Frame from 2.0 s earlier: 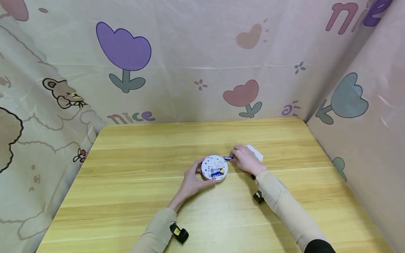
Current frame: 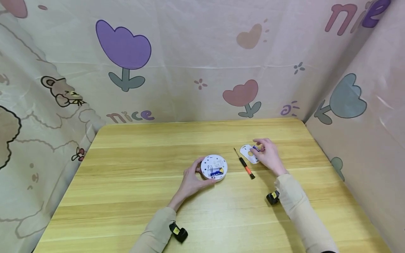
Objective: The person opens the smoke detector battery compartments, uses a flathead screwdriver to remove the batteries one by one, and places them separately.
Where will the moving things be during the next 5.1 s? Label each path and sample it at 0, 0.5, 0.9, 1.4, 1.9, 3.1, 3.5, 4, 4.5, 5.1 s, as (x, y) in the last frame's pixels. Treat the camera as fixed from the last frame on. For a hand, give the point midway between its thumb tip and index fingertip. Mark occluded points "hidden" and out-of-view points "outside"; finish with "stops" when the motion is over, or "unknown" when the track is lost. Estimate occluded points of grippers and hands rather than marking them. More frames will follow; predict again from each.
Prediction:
blue and yellow battery: (217, 172) (217, 172) (217, 173) (218, 173) (222, 165) (263, 148) stops
right hand: (249, 146) (222, 170) (216, 175) (216, 175) (222, 167) (262, 150) (261, 150) (261, 151) (262, 150) (259, 158)

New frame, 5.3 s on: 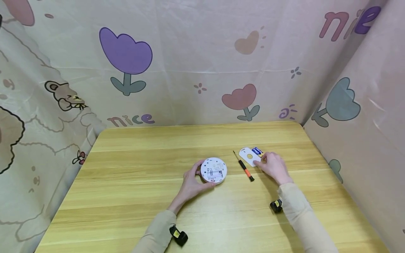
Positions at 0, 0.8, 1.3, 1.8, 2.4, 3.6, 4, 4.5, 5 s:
white mounting plate: (250, 157) (249, 157) (249, 156) (249, 156) (250, 158) (251, 157) (253, 155) (248, 154) (235, 160)
left hand: (206, 174) (206, 174) (206, 174) (206, 174) (206, 174) (206, 174) (206, 174) (205, 170) (196, 167)
right hand: (256, 163) (253, 164) (253, 165) (253, 166) (253, 167) (255, 164) (257, 158) (254, 155) (240, 160)

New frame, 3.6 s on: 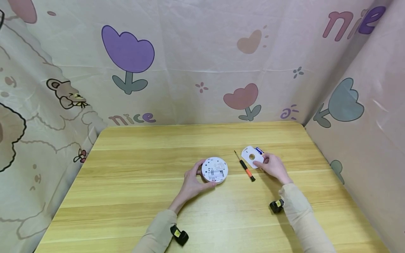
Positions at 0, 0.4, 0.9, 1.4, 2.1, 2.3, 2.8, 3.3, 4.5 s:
white mounting plate: (252, 157) (254, 155) (249, 154) (237, 160) (217, 169) (215, 169) (210, 171) stops
left hand: (207, 173) (207, 173) (206, 170) (197, 166) (195, 163) (199, 168) (202, 174) stops
right hand: (256, 164) (258, 158) (255, 155) (242, 160) (222, 165) (219, 165) (214, 166) (214, 169) (213, 172)

